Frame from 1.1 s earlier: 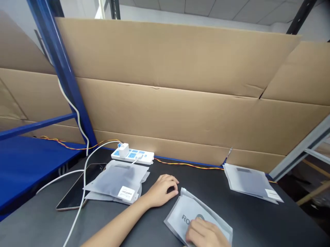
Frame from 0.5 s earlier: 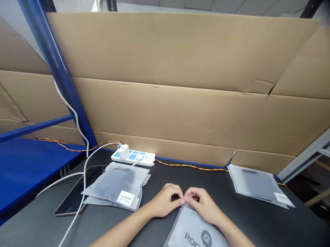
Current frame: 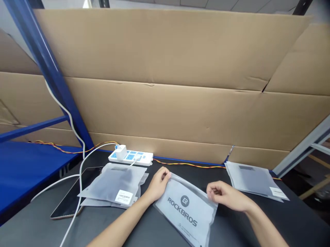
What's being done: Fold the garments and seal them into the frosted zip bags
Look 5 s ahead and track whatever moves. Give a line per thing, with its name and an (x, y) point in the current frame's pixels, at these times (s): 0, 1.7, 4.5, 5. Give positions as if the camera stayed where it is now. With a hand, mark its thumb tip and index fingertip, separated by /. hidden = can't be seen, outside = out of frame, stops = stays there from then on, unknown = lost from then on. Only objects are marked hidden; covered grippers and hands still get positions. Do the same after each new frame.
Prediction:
frosted zip bag with ROCKBROS logo: (185, 209) hidden (176, 171) (176, 171)
black garment: hidden (207, 180) (191, 226) (197, 239)
right hand: (209, 200)/(214, 204) (212, 176)/(208, 169) (255, 246)/outside unknown

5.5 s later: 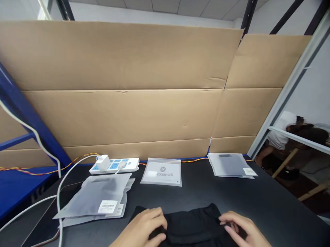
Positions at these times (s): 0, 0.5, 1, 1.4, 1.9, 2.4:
black garment: (186, 228) (177, 211) (176, 208) stops
left hand: (162, 234)/(165, 232) (160, 181)/(160, 185) stops
right hand: (226, 223)/(219, 215) (202, 176)/(201, 178) stops

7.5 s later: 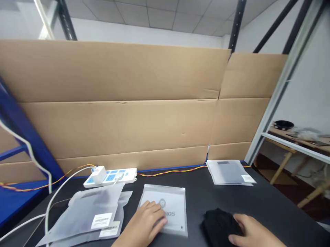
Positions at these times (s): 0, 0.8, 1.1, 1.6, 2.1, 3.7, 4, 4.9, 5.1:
frosted zip bag with ROCKBROS logo: (164, 209) (164, 236) (164, 235) (168, 240) (167, 245) (166, 236) (169, 238) outside (188, 223)
black garment: hidden (191, 188) (179, 191) (176, 196) (176, 205) hidden hidden hidden hidden
left hand: (163, 220)/(165, 224) (157, 216)/(161, 212) (158, 216)/(161, 219) (165, 215)/(164, 219) (165, 217)/(164, 222) (168, 225)/(171, 226) (166, 223)/(168, 224) (169, 227)/(168, 232) (160, 221)/(158, 227)

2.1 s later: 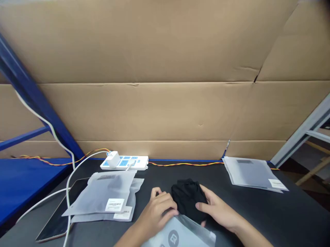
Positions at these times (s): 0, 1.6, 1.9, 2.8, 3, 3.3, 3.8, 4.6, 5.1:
frosted zip bag with ROCKBROS logo: (178, 237) (177, 230) (181, 233) (178, 244) (203, 222) (191, 228) (143, 193) (99, 191) (99, 191)
left hand: (177, 209)/(175, 214) (179, 219)/(183, 220) (178, 215)/(180, 217) (181, 222)/(179, 226) (171, 213)/(169, 218) (164, 194)/(164, 207) (161, 192)/(166, 205) (167, 204)/(172, 193) (174, 196)/(180, 184)

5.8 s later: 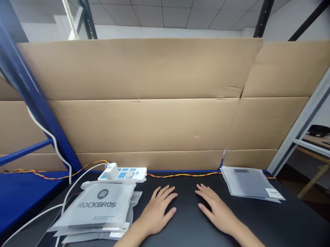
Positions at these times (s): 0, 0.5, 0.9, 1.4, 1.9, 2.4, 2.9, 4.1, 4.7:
frosted zip bag with barcode label: (249, 183) (249, 183) (248, 182) (223, 204) (189, 236) (187, 231) (192, 237) (200, 231) (182, 194)
navy blue garment: hidden hidden hidden hidden hidden hidden hidden (208, 202) (229, 181)
right hand: (201, 205)/(195, 193) (224, 202)/(214, 191) (246, 192)/(245, 189) unknown

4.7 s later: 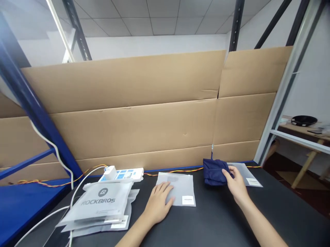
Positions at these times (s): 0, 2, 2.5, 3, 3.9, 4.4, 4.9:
frosted zip bag with barcode label: (176, 189) (169, 182) stops
navy blue garment: (216, 172) (186, 239) (190, 236) (195, 233) (188, 196) (189, 211) (182, 219)
left hand: (172, 197)/(174, 187) (147, 240)/(148, 234) unknown
right hand: (223, 168)/(224, 168) (228, 235)/(232, 241) unknown

